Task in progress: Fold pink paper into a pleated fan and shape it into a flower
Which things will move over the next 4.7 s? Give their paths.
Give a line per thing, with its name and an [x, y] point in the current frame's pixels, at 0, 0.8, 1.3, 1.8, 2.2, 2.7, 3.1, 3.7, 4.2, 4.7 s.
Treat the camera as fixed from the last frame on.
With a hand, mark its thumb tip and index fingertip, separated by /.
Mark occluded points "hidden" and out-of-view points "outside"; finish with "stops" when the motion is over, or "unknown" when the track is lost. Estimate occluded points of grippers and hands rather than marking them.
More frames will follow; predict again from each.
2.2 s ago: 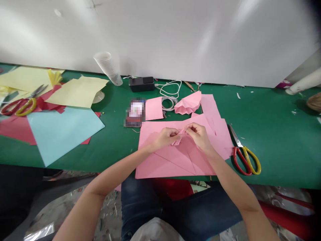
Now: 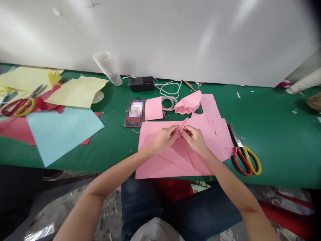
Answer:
small pleated pink paper piece: [181, 127] [180, 129] [179, 131] [179, 134] [180, 139] [184, 131] [182, 133] [181, 129] [177, 126] [178, 127]
left hand: [178, 133]/[181, 132] [180, 136]/[182, 132] [178, 134]/[182, 132] [184, 132]/[183, 136] [187, 137]/[184, 139] [184, 135]/[181, 136] [183, 131]/[184, 139] [184, 133]/[178, 139] [181, 129]/[181, 123] [181, 128]/[179, 130]
right hand: [180, 130]/[181, 135] [183, 127]/[184, 130] [183, 128]/[183, 129] [182, 129]/[182, 130] [185, 127]/[184, 130] [192, 121]/[191, 128] [184, 130]/[182, 131] [186, 124]/[183, 129] [183, 130]/[183, 129] [185, 129]/[182, 128]

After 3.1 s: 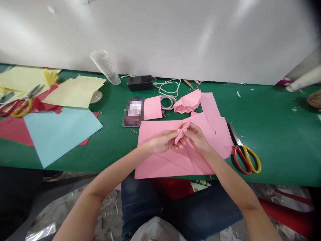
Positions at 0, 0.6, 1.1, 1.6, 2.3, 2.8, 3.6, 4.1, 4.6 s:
small pleated pink paper piece: [182, 133] [180, 128] [176, 125] [177, 126] [176, 125] [177, 126] [178, 130] stops
left hand: [182, 130]/[183, 139] [183, 133]/[178, 139] [180, 128]/[181, 122] [181, 127]/[179, 130] [179, 127]/[178, 127] [178, 126]/[175, 129] [181, 128]/[178, 133] [179, 125]/[173, 134] [178, 125]/[176, 134]
right hand: [183, 129]/[181, 130] [186, 123]/[183, 128] [183, 129]/[182, 128] [185, 128]/[182, 127] [180, 133]/[176, 132] [183, 127]/[183, 127] [178, 132]/[182, 127] stops

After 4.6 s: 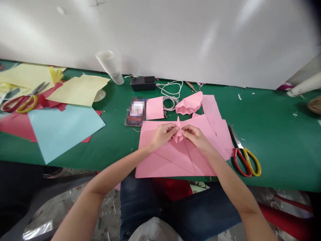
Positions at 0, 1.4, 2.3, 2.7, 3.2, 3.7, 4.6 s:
left hand: [180, 126]/[177, 135] [181, 130]/[183, 129] [177, 126]/[174, 132] [182, 125]/[174, 130] [180, 125]/[175, 132] [180, 124]/[176, 132] [179, 126]/[178, 130]

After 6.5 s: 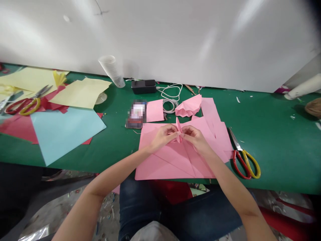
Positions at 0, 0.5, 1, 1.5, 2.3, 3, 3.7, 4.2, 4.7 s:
left hand: [181, 132]/[178, 134] [181, 132]/[178, 134] [181, 133]/[178, 134] [181, 132]/[178, 134] [179, 133]/[178, 134] [182, 133]/[179, 136] [174, 128]/[175, 128] [177, 129]/[177, 131] [178, 131]/[178, 130]

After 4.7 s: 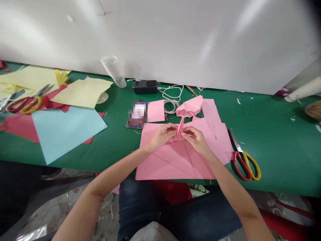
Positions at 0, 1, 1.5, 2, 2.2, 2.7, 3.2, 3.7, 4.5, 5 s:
right hand: [182, 134]/[181, 133] [180, 135]/[181, 135] [182, 134]/[181, 136] [179, 138]/[183, 136] [177, 140]/[181, 135] [181, 135]/[183, 134] [182, 135]/[181, 134] [182, 134]/[184, 134] stops

